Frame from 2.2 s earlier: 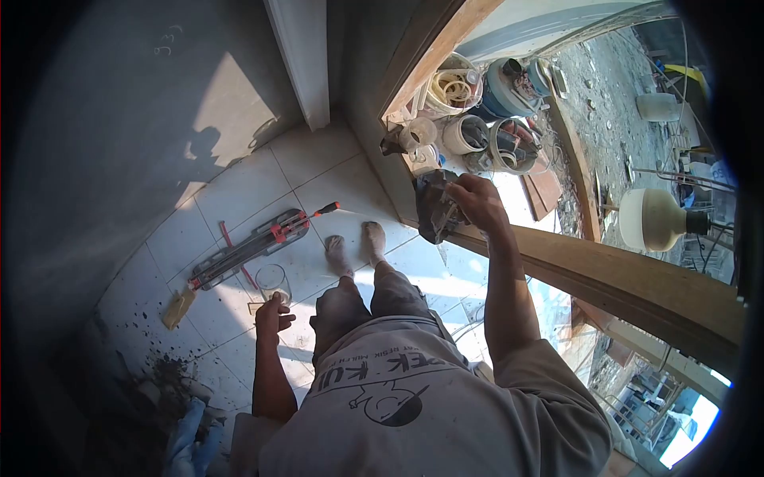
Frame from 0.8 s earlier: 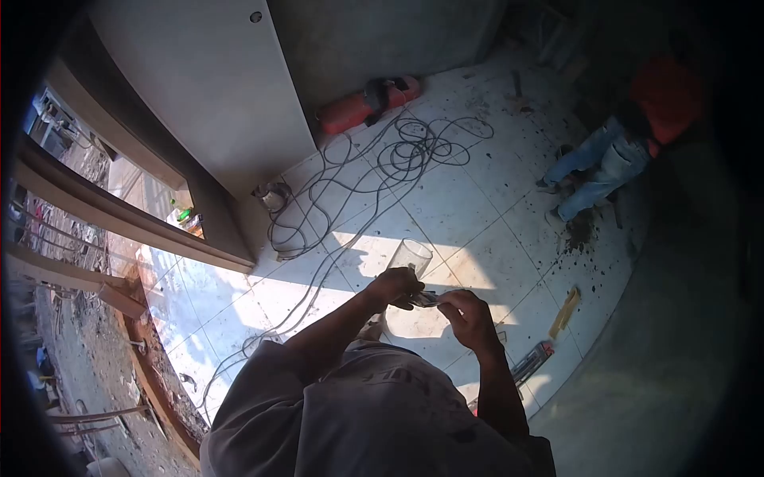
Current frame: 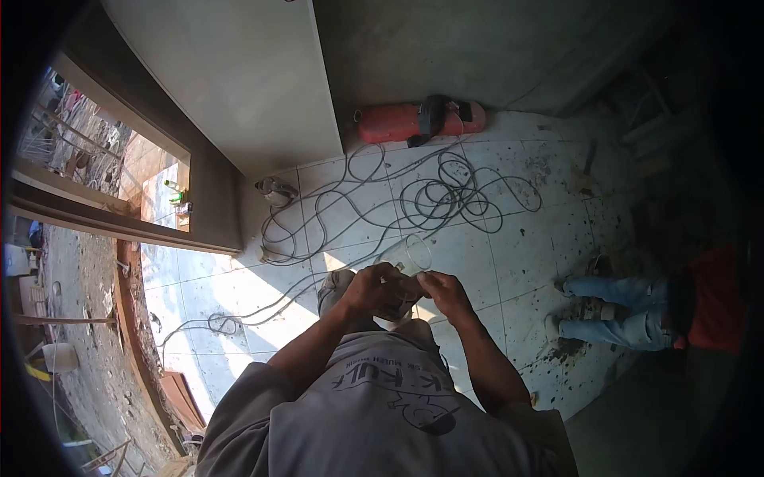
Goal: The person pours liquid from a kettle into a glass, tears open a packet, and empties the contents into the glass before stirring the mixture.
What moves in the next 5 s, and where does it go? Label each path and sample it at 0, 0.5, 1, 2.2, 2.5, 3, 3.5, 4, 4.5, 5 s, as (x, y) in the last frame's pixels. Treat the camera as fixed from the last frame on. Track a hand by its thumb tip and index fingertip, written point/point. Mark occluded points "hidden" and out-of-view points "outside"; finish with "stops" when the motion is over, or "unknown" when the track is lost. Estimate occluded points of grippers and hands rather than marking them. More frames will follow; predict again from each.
clear glass mug: (408, 255) (378, 152) (355, 119) (377, 114) stops
gold and brown coffee sachet: (400, 298) (368, 185) (370, 133) (363, 128) (360, 127) (360, 125) (362, 128) (362, 131) (362, 131) (352, 132)
left hand: (398, 283)/(396, 278) (383, 177)/(381, 167) (371, 122)/(364, 115) (359, 125)/(359, 125) (355, 122)/(355, 123) (358, 126)/(356, 123) (359, 129)/(359, 129) (360, 130)/(360, 130) (359, 129)/(359, 129) (346, 127)/(348, 128)
right hand: (420, 275)/(415, 283) (379, 152)/(377, 171) (362, 122)/(363, 123) (378, 119)/(380, 122) (382, 116)/(387, 115) (365, 123)/(365, 123) (365, 126)/(365, 125) (364, 130)/(365, 131) (362, 130)/(362, 131) (363, 121)/(357, 114)

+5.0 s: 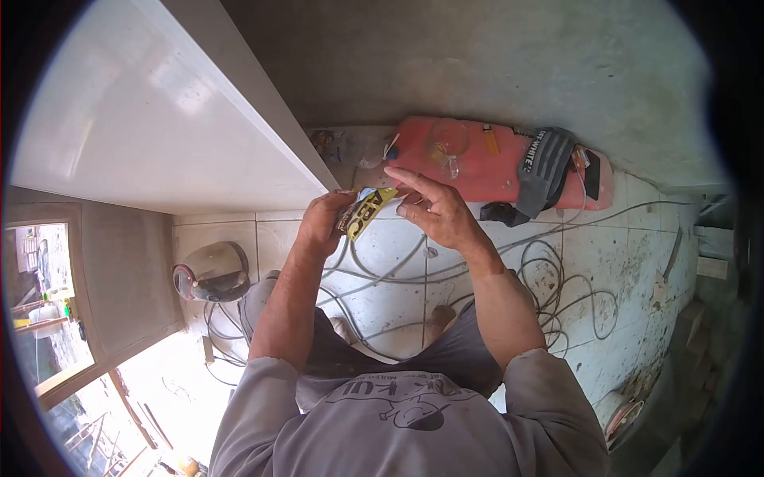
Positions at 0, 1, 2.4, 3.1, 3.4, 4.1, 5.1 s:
gold and brown coffee sachet: (365, 210) (382, 214) (367, 216) (371, 212) (379, 210) (373, 223) (484, 129)
left hand: (350, 194)/(357, 194) (375, 211)/(372, 206) (380, 223)/(377, 207) (375, 215)/(371, 220) (376, 220)/(375, 224) (366, 215)/(363, 213) (396, 227)/(390, 199)
right hand: (402, 210)/(388, 177) (389, 208)/(390, 203) (379, 221)/(382, 222) (379, 204)/(382, 205) (386, 200)/(388, 201) (381, 204)/(389, 214) (495, 139)/(503, 130)

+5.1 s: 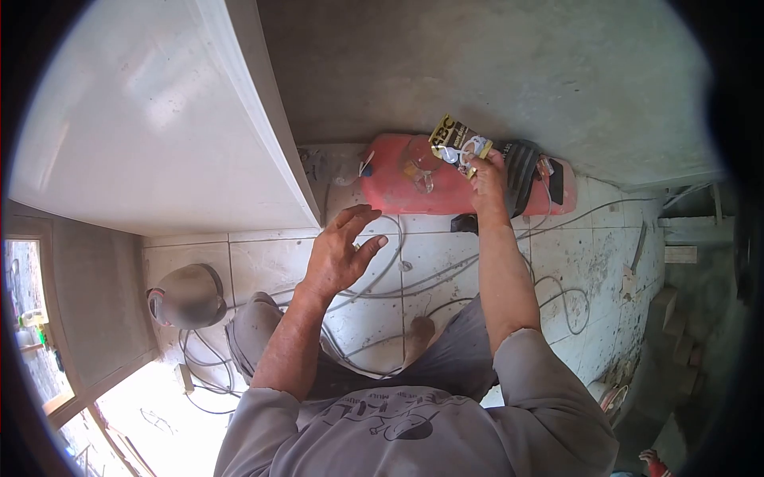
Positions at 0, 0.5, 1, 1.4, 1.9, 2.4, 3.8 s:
gold and brown coffee sachet: (458, 144) (435, 147) (433, 146) (431, 147) (433, 150) (439, 142) (435, 148)
left hand: (386, 241)/(378, 214) (377, 237)/(371, 218) (371, 236)/(365, 218) (371, 236)/(366, 220) (372, 238)/(367, 222) (372, 239)/(368, 228) (379, 248)/(375, 239)
right hand: (469, 154)/(477, 145) (448, 150)/(450, 143) (448, 149)/(448, 146) (442, 152)/(444, 149) (438, 159)/(446, 160) (439, 158)/(451, 160) (442, 163)/(451, 168)

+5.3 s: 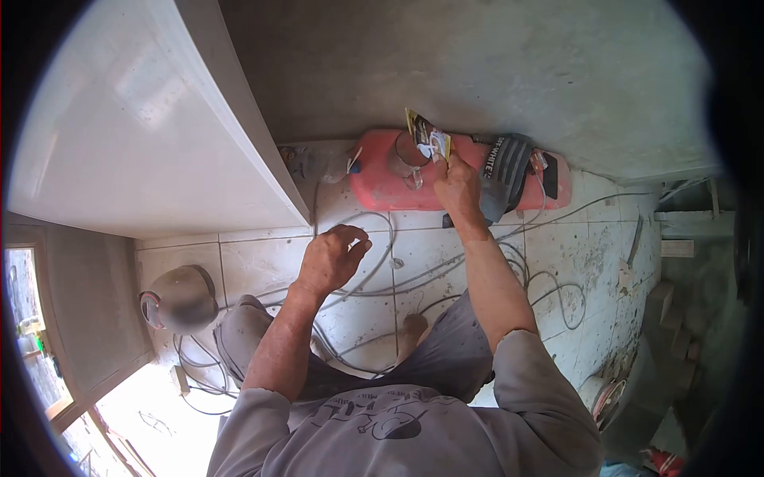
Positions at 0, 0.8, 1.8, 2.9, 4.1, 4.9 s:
gold and brown coffee sachet: (429, 137) (422, 147) (426, 148) (442, 138) (179, 359) (232, 359)
steel electric kettle: (180, 299) (180, 299) (180, 299) (180, 299) (162, 310) (168, 319)
left hand: (366, 242)/(363, 236) (367, 245)/(364, 244) (396, 217)/(385, 211) (381, 229)/(373, 223) (173, 372)/(179, 373) (218, 369)/(215, 365)
right hand: (438, 158)/(444, 166) (434, 166)/(440, 168) (438, 167)/(436, 161) (437, 154)/(438, 155) (199, 332)/(198, 310) (221, 333)/(219, 325)

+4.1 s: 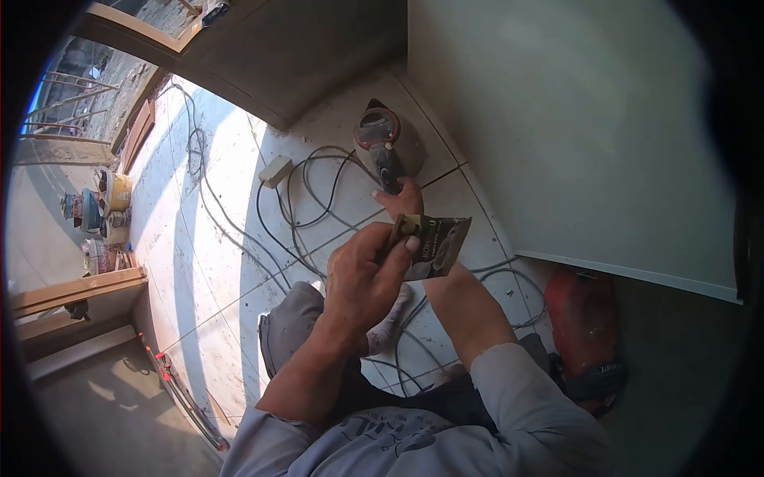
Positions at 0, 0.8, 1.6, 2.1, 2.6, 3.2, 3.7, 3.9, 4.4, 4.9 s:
gold and brown coffee sachet: (432, 244) (505, 333) (545, 396) (530, 337) stops
steel electric kettle: (388, 143) (442, 191) (581, 372) (589, 381) stops
left hand: (409, 241)/(399, 241) (486, 324)/(477, 310) (559, 387)/(554, 377) (545, 327)/(537, 317) (544, 324)/(535, 315) stops
right hand: (378, 194)/(397, 180) (432, 246)/(433, 236) (526, 406)/(534, 401) (572, 406)/(571, 403) (589, 395)/(579, 394) (594, 394)/(583, 393) (595, 394)/(582, 395) stops

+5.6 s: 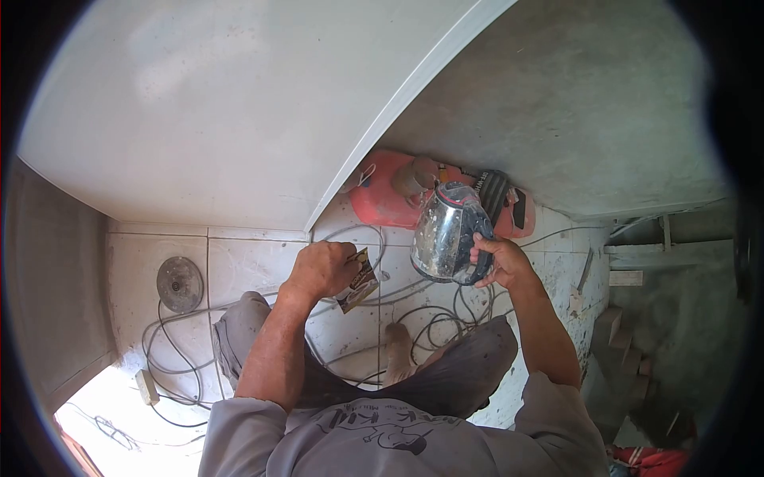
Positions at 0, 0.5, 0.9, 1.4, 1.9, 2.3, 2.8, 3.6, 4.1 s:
gold and brown coffee sachet: (358, 281) (355, 283) (350, 306) (322, 384) (203, 274) (209, 257) (207, 241) (353, 243) (409, 265)
steel electric kettle: (451, 234) (448, 236) (411, 259) (256, 285) (156, 287) (155, 286) (164, 293) stops
left hand: (355, 265)/(346, 262) (352, 267)/(345, 264) (351, 286)/(343, 285) (316, 370)/(319, 364) (172, 277)/(192, 269) (187, 260)/(202, 261) (187, 244)/(197, 253) (332, 232)/(333, 232) (405, 254)/(391, 251)
right hand: (476, 234)/(472, 239) (475, 252)/(472, 250) (445, 303)/(443, 293) (304, 313)/(298, 299) (189, 312)/(187, 305) (182, 314)/(179, 308) (200, 321)/(193, 308) (375, 230)/(363, 231) (426, 247)/(419, 250)

